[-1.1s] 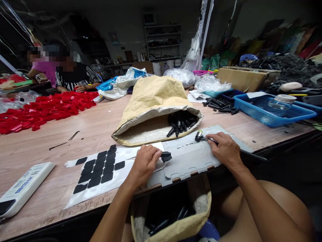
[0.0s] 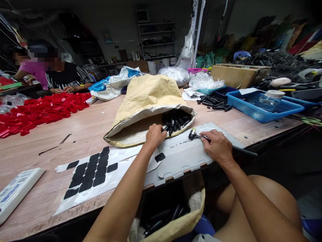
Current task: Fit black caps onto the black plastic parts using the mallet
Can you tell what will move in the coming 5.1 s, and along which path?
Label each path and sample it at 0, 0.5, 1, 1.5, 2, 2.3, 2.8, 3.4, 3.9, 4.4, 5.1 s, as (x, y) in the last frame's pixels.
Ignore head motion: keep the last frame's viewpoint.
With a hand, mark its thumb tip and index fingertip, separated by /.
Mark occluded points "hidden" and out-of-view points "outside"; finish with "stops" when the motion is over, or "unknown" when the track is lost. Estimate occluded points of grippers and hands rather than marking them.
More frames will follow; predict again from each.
small mallet with black handle: (204, 138) (203, 138) (196, 134) (164, 144) (167, 148) (184, 137) (201, 138) stops
black plastic part: (165, 128) (154, 149) (155, 150) (154, 151) (154, 152) (155, 151) (155, 150) (169, 204) hidden hidden hidden
black plastic part: hidden (162, 128) (162, 128) (162, 128) (162, 128) (162, 128) (162, 128) (162, 128) (162, 128) (163, 126) (155, 151)
left hand: (165, 132)/(163, 132) (153, 153)/(153, 148) (156, 154)/(156, 151) (156, 154)/(157, 152) (155, 155)/(157, 152) (155, 154)/(156, 152) (153, 149)/(152, 157) (164, 207)/(167, 209) (171, 169)/(168, 176) (165, 128)/(162, 129) (156, 154)/(154, 150)
right hand: (204, 137)/(201, 134) (201, 138)/(201, 134) (195, 135)/(192, 132) (166, 147)/(157, 140) (169, 148)/(162, 143) (186, 138)/(181, 132) (200, 138)/(198, 135) stops

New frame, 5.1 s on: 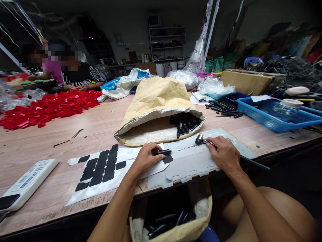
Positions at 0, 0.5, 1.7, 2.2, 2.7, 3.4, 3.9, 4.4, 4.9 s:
small mallet with black handle: (210, 143) (178, 149) (206, 144) (209, 143) (209, 143) (210, 143) (209, 143) (192, 141) (171, 151)
black plastic part: hidden hidden hidden hidden hidden (178, 133) (160, 151) stops
right hand: (209, 143)/(207, 140) (178, 149)/(172, 143) (206, 143)/(202, 140) (208, 143)/(204, 140) (208, 143)/(204, 140) (208, 143)/(205, 140) (208, 143)/(205, 140) (191, 142)/(186, 137) (172, 151)/(165, 147)

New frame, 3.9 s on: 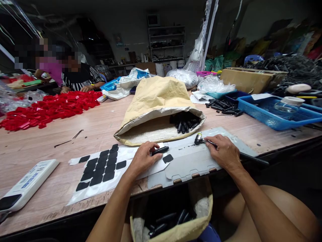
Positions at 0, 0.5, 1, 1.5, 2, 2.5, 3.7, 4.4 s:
small mallet with black handle: (209, 142) (192, 140) (171, 151) (170, 151) (170, 146) (170, 147) (210, 144) (211, 143)
left hand: (161, 154)/(160, 150) (161, 155)/(161, 151) (162, 156)/(160, 153) (162, 157)/(160, 154) (163, 156)/(160, 153) (162, 156)/(160, 153) (162, 154)/(161, 153) (167, 211)/(170, 203)
right hand: (208, 143)/(205, 139) (191, 141)/(186, 136) (172, 151)/(165, 146) (170, 150)/(163, 146) (171, 147)/(163, 142) (171, 147)/(164, 143) (209, 144)/(204, 141) (210, 143)/(206, 140)

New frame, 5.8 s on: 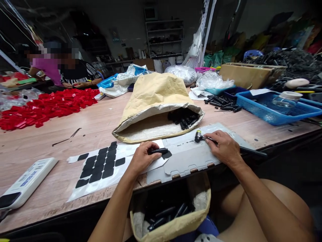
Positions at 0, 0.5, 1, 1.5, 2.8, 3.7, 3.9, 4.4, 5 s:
small mallet with black handle: (209, 139) (188, 142) (180, 145) (183, 144) (177, 144) (203, 140) stops
black plastic part: (159, 151) (161, 153) (160, 152) (160, 152) (160, 151) (182, 203) hidden hidden hidden
left hand: (161, 154)/(159, 150) (161, 155)/(160, 151) (162, 156)/(161, 151) (161, 155)/(161, 152) (161, 155)/(161, 152) (179, 204)/(182, 200) (169, 211)/(172, 202) (168, 115)/(168, 117) (164, 127)/(163, 126)
right hand: (208, 139)/(205, 136) (188, 142)/(182, 138) (179, 146)/(173, 142) (181, 144)/(177, 140) (177, 144)/(170, 140) (200, 140)/(196, 137) stops

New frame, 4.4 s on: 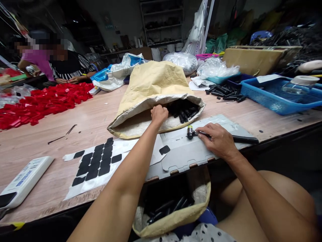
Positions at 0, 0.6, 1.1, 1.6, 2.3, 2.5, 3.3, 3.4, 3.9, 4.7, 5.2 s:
small mallet with black handle: (202, 134) (203, 134) (202, 134) (171, 144) (169, 143) (176, 137) (222, 129) (222, 128) (223, 128) (228, 131) (228, 131)
black plastic part: hidden (163, 116) (156, 147) stops
left hand: (165, 108)/(166, 109) (161, 120)/(161, 120) (156, 150)/(158, 146) (156, 151)/(158, 146) (158, 151)/(158, 148) (158, 151)/(158, 147) (156, 147)/(159, 146) (155, 145)/(158, 147) (153, 141)/(151, 153) stops
right hand: (201, 134)/(196, 130) (201, 134)/(197, 130) (200, 134)/(197, 131) (171, 146)/(163, 141) (170, 145)/(160, 140) (173, 143)/(164, 136) (221, 130)/(216, 126) (222, 129)/(217, 125) (221, 127)/(216, 124) (159, 152)/(160, 147) (158, 149)/(161, 149)

